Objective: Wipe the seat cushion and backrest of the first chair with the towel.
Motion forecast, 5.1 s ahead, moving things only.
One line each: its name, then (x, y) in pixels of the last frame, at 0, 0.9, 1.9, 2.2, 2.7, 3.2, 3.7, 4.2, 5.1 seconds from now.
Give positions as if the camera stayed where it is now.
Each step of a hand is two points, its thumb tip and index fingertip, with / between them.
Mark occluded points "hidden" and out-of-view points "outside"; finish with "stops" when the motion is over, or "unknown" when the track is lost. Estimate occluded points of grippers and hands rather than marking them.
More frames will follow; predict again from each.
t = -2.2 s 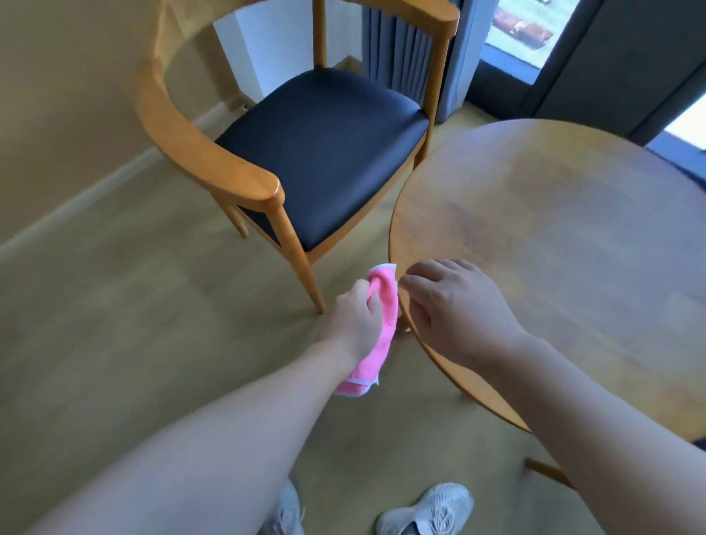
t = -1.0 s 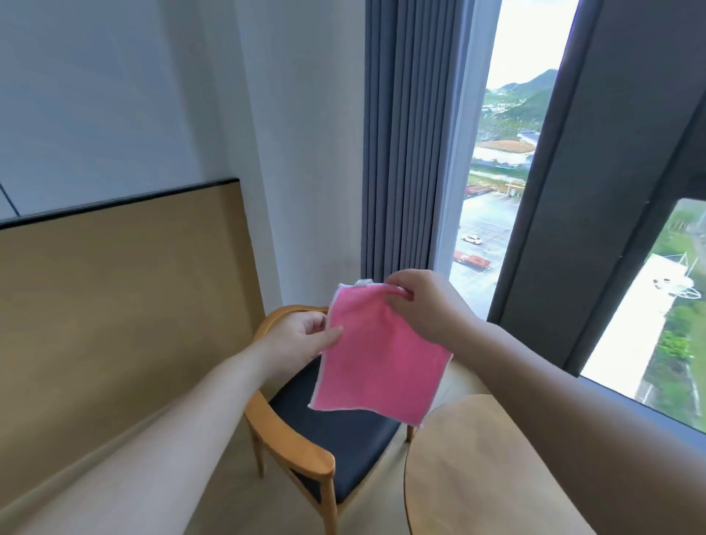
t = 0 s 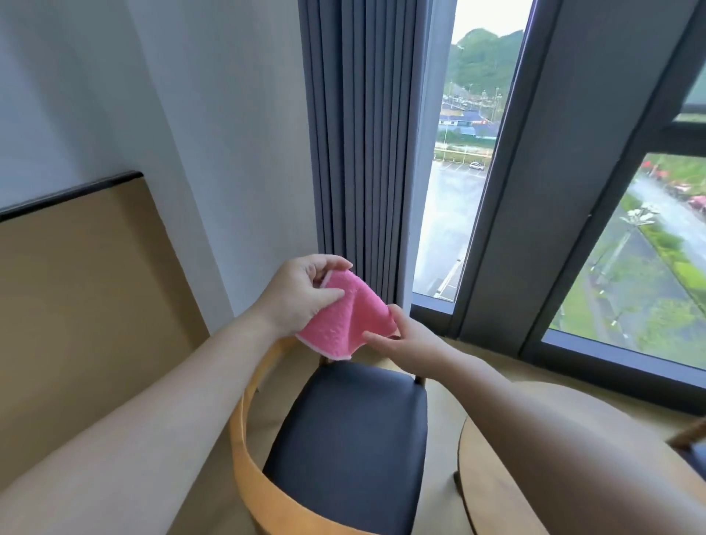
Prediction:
pink towel: (346, 315) (339, 315) (350, 384) (375, 397) (375, 393) (371, 381) (339, 365) (399, 379) (328, 375)
left hand: (345, 287)/(352, 265) (319, 298)/(324, 290) (343, 379)/(358, 369) (331, 405)/(331, 396) (329, 424)/(324, 411) stops
right hand: (362, 334)/(373, 324) (378, 317)/(373, 316) (348, 384)/(349, 372) (370, 388)/(372, 395) (384, 401)/(376, 392) (376, 386)/(369, 382) (349, 369)/(336, 362) (409, 390)/(397, 377) (334, 382)/(316, 373)

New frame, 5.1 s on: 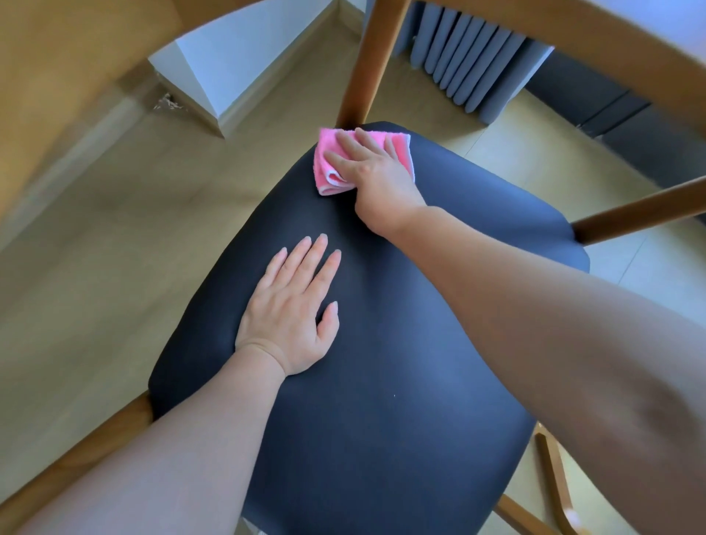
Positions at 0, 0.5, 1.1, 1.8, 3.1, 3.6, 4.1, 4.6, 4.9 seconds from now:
pink towel: (355, 159) (501, 306) (348, 220) (411, 301) (246, 273) (232, 316) (256, 351) (271, 398) (328, 310)
left hand: (330, 300)/(328, 253) (332, 317)/(321, 269) (312, 341)/(293, 293) (287, 350)/(286, 296) outside outside outside outside outside
right hand: (368, 183)/(325, 145) (525, 340)/(480, 297) (366, 243)/(319, 220) (453, 328)/(390, 311) (258, 292)/(220, 283) (272, 339)/(202, 327) (278, 389)/(209, 353) (297, 420)/(237, 416) (334, 343)/(301, 314)

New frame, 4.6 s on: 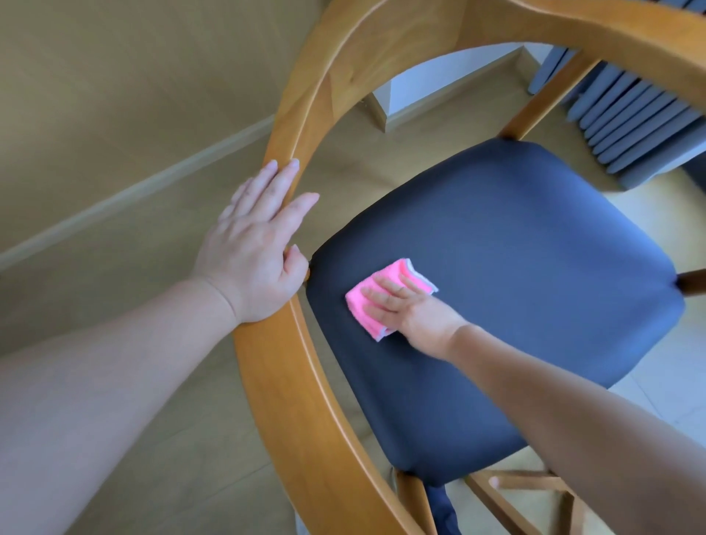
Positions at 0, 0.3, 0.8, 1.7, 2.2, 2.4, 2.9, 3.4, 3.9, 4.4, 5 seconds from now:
pink towel: (386, 296) (448, 253) (410, 273) (397, 370) (425, 341) (478, 293) (453, 336) (473, 296) (422, 402) (451, 398) (480, 426)
left hand: (289, 246)/(312, 192) (288, 245)/(310, 191) (288, 244)/(311, 190) (344, 362)/(352, 303) (331, 353)/(346, 301) (331, 356)/(346, 301) (332, 356)/(346, 299) (328, 353)/(348, 298) (330, 352)/(350, 297) (363, 399)/(368, 330) (360, 402)/(374, 341)
right hand: (396, 318)/(361, 296) (443, 277)/(427, 250) (385, 296)/(381, 269) (374, 414)/(360, 380) (431, 344)/(420, 319) (489, 297)/(490, 273) (456, 348)/(440, 311) (496, 327)/(488, 284) (415, 430)/(394, 402) (456, 413)/(423, 387) (482, 461)/(455, 406)

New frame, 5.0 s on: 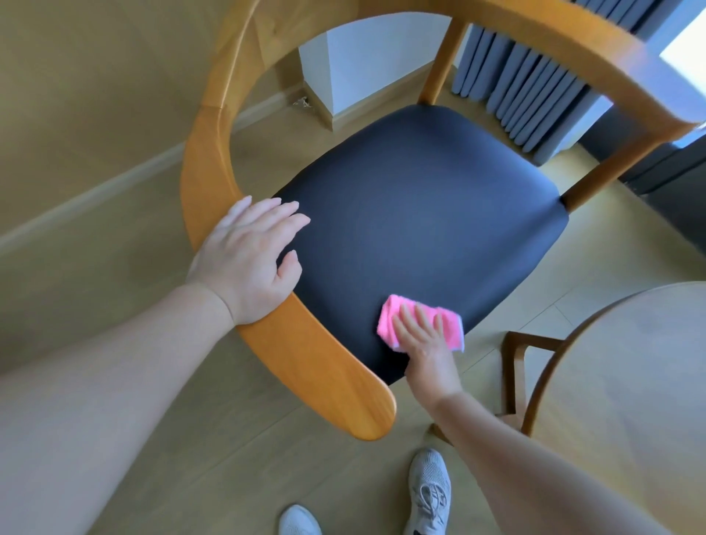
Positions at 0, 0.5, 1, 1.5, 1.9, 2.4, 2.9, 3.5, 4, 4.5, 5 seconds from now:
pink towel: (417, 324) (382, 447) outside hidden (330, 504) (337, 398) (313, 394) (336, 386) (289, 334) (233, 250) (212, 143)
left hand: (292, 250)/(304, 217) (301, 278)/(307, 241) outside unknown
right hand: (421, 354)/(395, 312) (400, 458)/(383, 419) outside unknown

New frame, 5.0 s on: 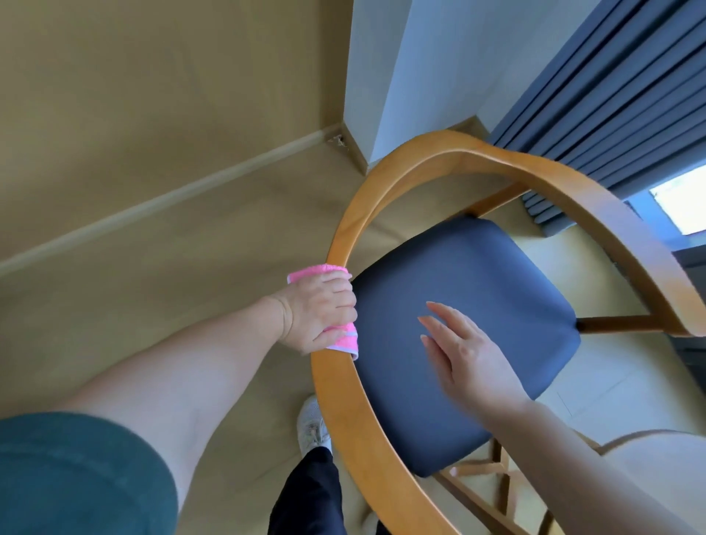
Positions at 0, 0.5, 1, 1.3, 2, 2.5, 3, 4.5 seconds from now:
pink towel: (329, 304) (343, 301) (358, 247) (379, 205) (472, 160) (532, 186) (586, 225) outside
left hand: (345, 330)/(341, 318) (349, 307)/(310, 273) (345, 284)/(318, 225) (361, 240)/(343, 177) (447, 168)/(461, 129) (509, 180)/(522, 157) (562, 226)/(608, 191) outside
right hand: (429, 338)/(425, 325) (434, 342)/(429, 321) (508, 345)/(499, 325) (505, 273)/(498, 257) (545, 241)/(539, 237) (601, 268)/(587, 268) (636, 297)/(617, 307) outside

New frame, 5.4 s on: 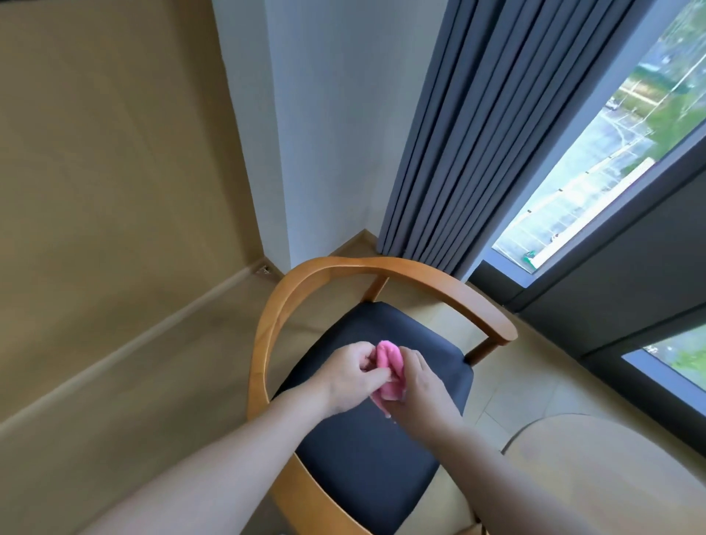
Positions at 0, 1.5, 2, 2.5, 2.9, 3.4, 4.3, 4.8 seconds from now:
pink towel: (388, 371) (356, 272) (289, 310) (335, 268) (278, 327) (291, 303) (268, 395) (317, 469)
left hand: (394, 369)/(388, 373) (262, 355)/(271, 348) (247, 346)/(244, 337) (240, 356)/(245, 339) (230, 358)/(236, 343) (226, 358)/(232, 342) (217, 378)/(223, 361) (240, 425)/(254, 397)
right hand: (372, 390)/(380, 362) (364, 274)/(360, 278) (281, 316)/(290, 301) (329, 270)/(340, 261) (272, 329)/(267, 330) (283, 306)/(284, 297) (263, 399)/(254, 395) (310, 452)/(317, 467)

